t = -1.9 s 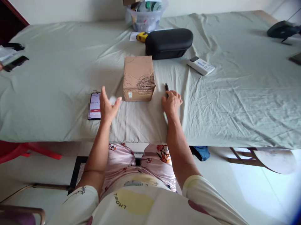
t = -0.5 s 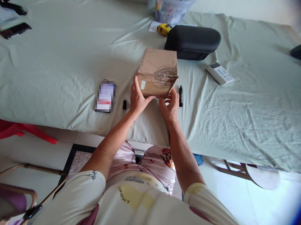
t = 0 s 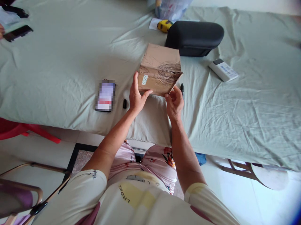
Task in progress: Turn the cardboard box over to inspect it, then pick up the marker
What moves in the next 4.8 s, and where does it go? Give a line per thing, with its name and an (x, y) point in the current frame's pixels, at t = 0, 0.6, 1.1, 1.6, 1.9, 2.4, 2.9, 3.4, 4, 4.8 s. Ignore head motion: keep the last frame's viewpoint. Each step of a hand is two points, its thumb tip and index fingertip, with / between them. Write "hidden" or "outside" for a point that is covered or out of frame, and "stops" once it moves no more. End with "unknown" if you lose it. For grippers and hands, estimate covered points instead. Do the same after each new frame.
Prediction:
brown cardboard box with marker scribbles: (159, 70) (164, 69) (164, 66) (169, 67) (173, 68) (174, 68) (173, 73) (174, 73) (174, 73) (171, 71)
left hand: (150, 89)/(133, 70) (145, 86)/(147, 74) (145, 85)/(140, 74) (147, 87)/(145, 83) (146, 87)/(147, 82) (146, 91)/(148, 86) (153, 86)/(151, 85) (152, 87)/(150, 86) (148, 97)/(148, 94) (163, 95)/(151, 76)
right hand: (164, 93)/(169, 84) (169, 94)/(183, 80) (167, 93)/(173, 90) (161, 95)/(163, 97) (161, 95)/(166, 95) (185, 92)/(184, 78) unknown

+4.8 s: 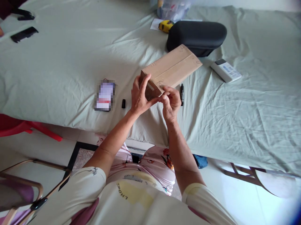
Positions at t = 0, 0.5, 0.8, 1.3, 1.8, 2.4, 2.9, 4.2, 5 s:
brown cardboard box with marker scribbles: (169, 71) (174, 76) (172, 83) (156, 80) (161, 73) (163, 75) (161, 73) (161, 73) (166, 73)
left hand: (161, 95)/(149, 76) (157, 104)/(150, 78) (149, 99)/(145, 73) (124, 82)/(124, 70) unknown
right hand: (163, 96)/(160, 87) (180, 90)/(203, 77) (208, 88)/(198, 88) (189, 89)/(181, 87) (193, 89)/(185, 83) (177, 89)/(185, 85) (165, 91)/(182, 85) (177, 95)/(175, 92) (165, 92)/(190, 81)

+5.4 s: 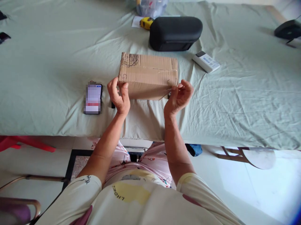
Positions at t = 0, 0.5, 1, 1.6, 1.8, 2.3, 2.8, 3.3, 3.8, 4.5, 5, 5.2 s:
brown cardboard box with marker scribbles: (148, 75) (146, 72) (146, 70) (148, 67) (148, 68) (145, 67) (145, 75) (144, 73) (145, 70) (148, 71) (144, 70) (145, 67)
left hand: (124, 85)/(115, 76) (121, 81)/(119, 78) (124, 89)/(121, 82) (138, 87)/(126, 76) (143, 88)/(128, 76) (132, 83)/(122, 76) (123, 80)/(118, 78) (123, 88)/(119, 82) (123, 87)/(120, 81) (140, 88)/(122, 74) (137, 86)/(116, 74) (127, 82)/(115, 74)
right hand: (174, 87)/(179, 76) (167, 86)/(164, 84) (162, 91)/(161, 89) (157, 88)/(169, 76) (149, 89)/(169, 75) (165, 84)/(171, 73) (170, 85)/(168, 82) (165, 87)/(164, 85) (165, 86)/(164, 85) (152, 89)/(170, 76) (157, 87)/(168, 76) (169, 86)/(169, 78)

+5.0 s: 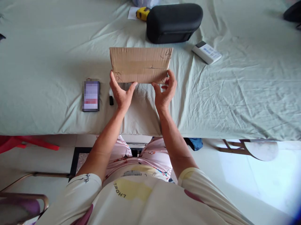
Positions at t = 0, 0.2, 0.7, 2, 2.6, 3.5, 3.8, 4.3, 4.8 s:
brown cardboard box with marker scribbles: (141, 64) (142, 61) (146, 71) (142, 68) (141, 67) (143, 66) (143, 64) (148, 65) (142, 65)
left hand: (135, 82)/(113, 70) (125, 78)/(112, 70) (118, 77)/(117, 74) (118, 81)/(117, 84) (123, 84)/(118, 80) (132, 84)/(122, 69) (148, 92)/(142, 75) (145, 91)/(142, 79) (132, 83)/(128, 70)
right hand: (155, 82)/(166, 70) (167, 80)/(167, 71) (176, 80)/(171, 74) (164, 79)/(161, 81) (163, 80)/(161, 85) (160, 83)/(167, 77) (148, 85)/(173, 63) (171, 76)/(169, 72) (157, 80)/(156, 81)

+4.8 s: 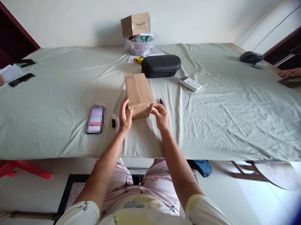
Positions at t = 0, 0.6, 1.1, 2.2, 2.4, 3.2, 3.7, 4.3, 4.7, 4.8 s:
left hand: (131, 109)/(128, 99) (132, 114)/(130, 110) (132, 114)/(131, 115) (132, 110)/(132, 113) (131, 110)/(130, 113) (135, 112)/(137, 112) (138, 111)/(135, 111) (128, 109)/(128, 108) stops
right hand: (151, 106)/(151, 107) (149, 115)/(149, 114) (150, 114)/(150, 114) (148, 112)/(147, 113) (148, 113)/(147, 114) (161, 107)/(167, 103) (144, 110)/(157, 99) (159, 105)/(157, 105) (160, 105)/(158, 108) (158, 105)/(157, 109)

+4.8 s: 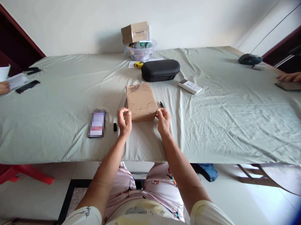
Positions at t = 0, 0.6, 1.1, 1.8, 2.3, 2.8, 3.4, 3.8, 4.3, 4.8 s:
left hand: (128, 112)/(127, 111) (130, 113)/(130, 109) (145, 123)/(152, 120) (125, 105)/(113, 97) (119, 110)/(124, 110) (121, 108)/(115, 104) (143, 110)/(134, 104) (133, 111)/(134, 104) (143, 116)/(140, 107) (128, 110)/(126, 103)
right hand: (158, 108)/(157, 112) (157, 109)/(155, 108) (153, 111)/(160, 102) (150, 111)/(152, 109) (158, 108)/(163, 106) (158, 109)/(161, 106) (155, 109)/(158, 108) (142, 119)/(137, 115) (148, 112)/(148, 111) (152, 112)/(152, 110)

